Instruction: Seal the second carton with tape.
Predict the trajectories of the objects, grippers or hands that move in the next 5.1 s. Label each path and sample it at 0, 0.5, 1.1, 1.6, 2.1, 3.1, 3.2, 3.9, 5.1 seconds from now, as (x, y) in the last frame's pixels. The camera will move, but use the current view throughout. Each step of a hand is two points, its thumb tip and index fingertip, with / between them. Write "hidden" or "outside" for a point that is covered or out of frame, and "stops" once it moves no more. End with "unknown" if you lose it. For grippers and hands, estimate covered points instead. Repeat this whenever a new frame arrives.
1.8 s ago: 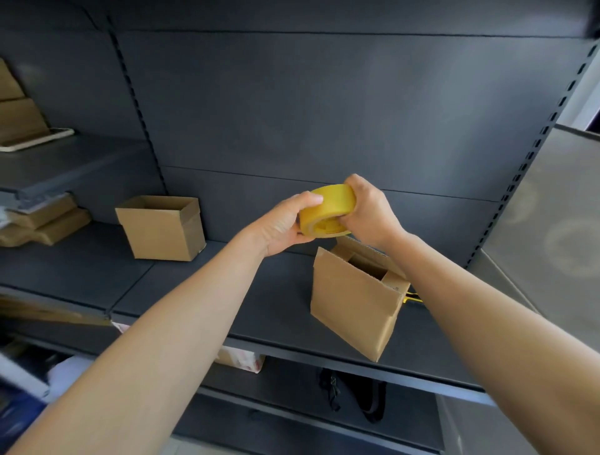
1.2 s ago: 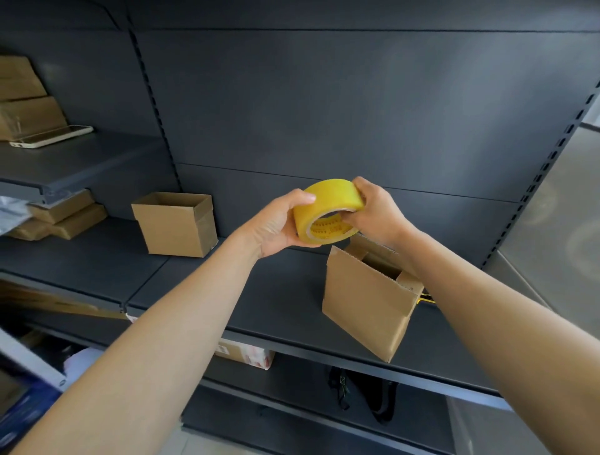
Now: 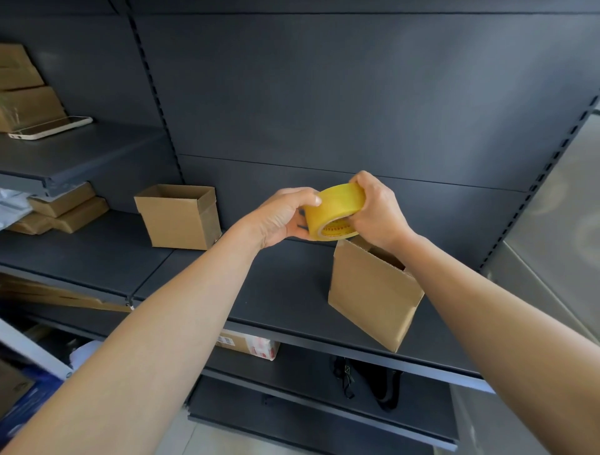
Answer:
yellow tape roll: (335, 212) (347, 211) (363, 211) (368, 210) (368, 209) (338, 190) (330, 194) (276, 178) (298, 190)
left hand: (324, 202)/(327, 206) (337, 191)/(337, 200) (357, 194)/(359, 201) (380, 186)/(379, 198) (371, 191)/(372, 197) (320, 169)/(328, 190) (315, 175)/(322, 189) (269, 155)/(273, 162) (279, 180)/(277, 179)
right hand: (345, 214)/(348, 194) (360, 213)/(360, 191) (369, 212)/(377, 190) (372, 214)/(375, 188) (389, 208)/(385, 191) (362, 192)/(360, 177) (354, 195)/(349, 180) (304, 173)/(297, 155) (300, 198)/(314, 169)

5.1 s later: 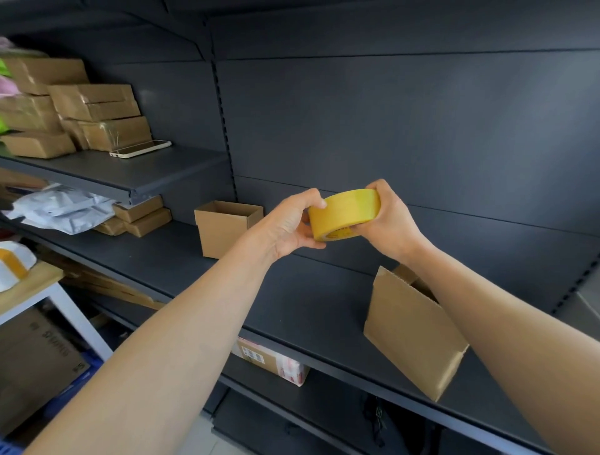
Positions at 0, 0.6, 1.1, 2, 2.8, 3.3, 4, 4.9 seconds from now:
yellow tape roll: (343, 215) (337, 224) (338, 224) (337, 228) (340, 226) (350, 229) (374, 242) (370, 234)
left hand: (326, 205)/(324, 203) (320, 212)/(321, 214) (322, 211)/(326, 216) (318, 220)/(320, 220) (321, 225)/(324, 224) (327, 230)/(338, 226) (360, 227)/(365, 224) (356, 219)/(361, 220)
right hand: (344, 223)/(360, 196) (341, 225)/(352, 207) (343, 222)/(352, 206) (346, 228)/(351, 210) (350, 225)/(354, 206) (354, 227)/(361, 209) (379, 237)/(380, 222) (382, 243)/(383, 226)

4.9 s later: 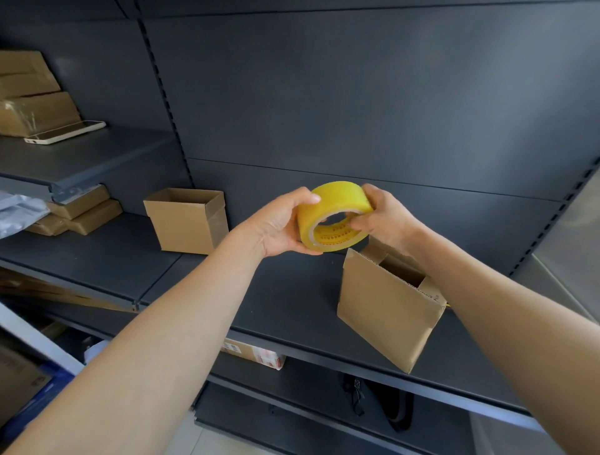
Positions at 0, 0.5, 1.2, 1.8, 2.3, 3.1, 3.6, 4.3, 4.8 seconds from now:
yellow tape roll: (335, 217) (345, 225) (362, 224) (372, 200) (314, 205) (312, 220) (332, 225) (371, 250) (377, 255)
left hand: (319, 201)/(325, 202) (344, 205)/(342, 209) (354, 204)/(350, 218) (352, 202)/(359, 189) (298, 195)/(298, 195) (295, 197)/(292, 201) (320, 200)/(320, 202) (354, 236)/(355, 234) (362, 237)/(365, 238)
right hand: (349, 226)/(348, 207) (367, 220)/(363, 205) (378, 223)/(376, 209) (378, 214)/(375, 215) (313, 178)/(316, 199) (307, 228)/(309, 225) (321, 217)/(319, 219) (368, 204)/(371, 220) (369, 203)/(373, 227)

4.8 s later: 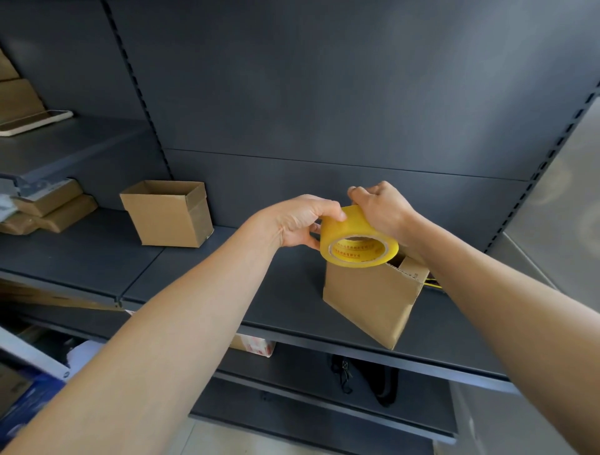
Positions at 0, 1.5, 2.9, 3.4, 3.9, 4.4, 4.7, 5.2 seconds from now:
yellow tape roll: (358, 237) (353, 232) (376, 234) (379, 235) (391, 234) stops
left hand: (343, 220)/(346, 221) (340, 208)/(342, 214) (354, 218)/(359, 224) (360, 217)/(361, 225) (369, 217)/(373, 227) (369, 216)/(375, 227) (371, 215)/(376, 226) (373, 209)/(377, 220)
right hand: (349, 187)/(354, 210) (364, 216)/(359, 223) (373, 203)/(376, 214) (389, 212)/(377, 218) (388, 196)/(389, 204) (394, 194)/(401, 205) (392, 200)/(400, 211) (393, 195)/(398, 204)

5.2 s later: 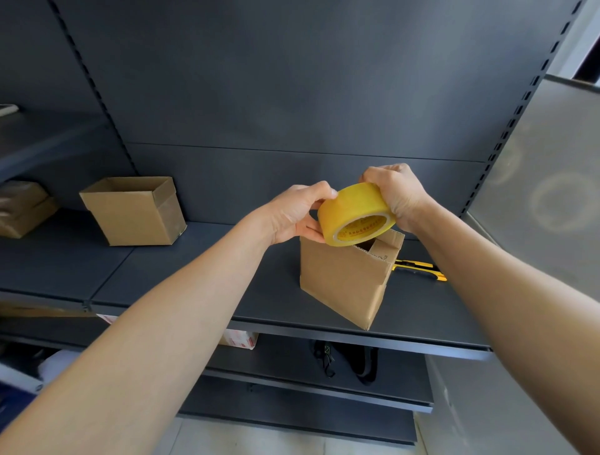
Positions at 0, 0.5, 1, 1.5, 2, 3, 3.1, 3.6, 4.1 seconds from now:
yellow tape roll: (356, 215) (353, 213) (354, 201) (344, 205) (346, 211) (383, 209) (384, 208) (382, 215) (370, 211)
left hand: (339, 194)/(343, 204) (335, 192)/(337, 200) (332, 181)/(327, 194) (320, 203)/(317, 204) (317, 202)/(319, 204) (330, 188)/(328, 185) (335, 192)/(337, 184) (338, 192)/(347, 156) (342, 184)/(351, 181)
right hand: (358, 179)/(362, 188) (355, 177)/(359, 185) (358, 166)/(366, 176) (345, 178)/(361, 191) (349, 182)/(369, 191) (401, 177)/(402, 184) (405, 176)/(404, 183) (395, 187)/(398, 197) (393, 173)/(374, 195)

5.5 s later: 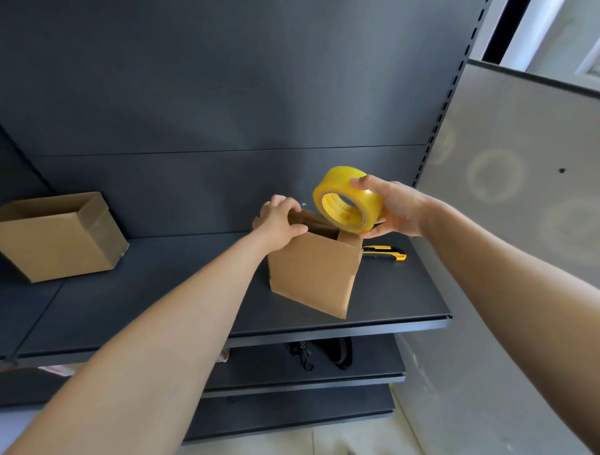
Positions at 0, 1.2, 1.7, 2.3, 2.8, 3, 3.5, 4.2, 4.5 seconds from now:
yellow tape roll: (348, 199) (343, 216) (338, 217) (328, 221) (328, 224) (330, 224) (348, 216) (365, 217) (365, 221)
brown cardboard carton with top flaps: (314, 265) (316, 270) (318, 268) (319, 267) (324, 271) (326, 271) (343, 274) (342, 273) (343, 279)
left hand: (304, 223)/(301, 209) (304, 219)/(315, 225) (288, 190)/(299, 200) (284, 170)/(286, 186) (294, 228)/(295, 219) (298, 228)/(298, 225) (308, 224)/(307, 227) (337, 215)/(331, 214) (339, 215)/(329, 217)
right hand: (347, 186)/(349, 196) (352, 207)/(340, 211) (335, 209)/(337, 211) (304, 212)/(328, 212) (306, 225)/(328, 217) (308, 223)/(331, 216) (340, 203)/(344, 209) (369, 180)/(380, 206) (370, 196)/(372, 212)

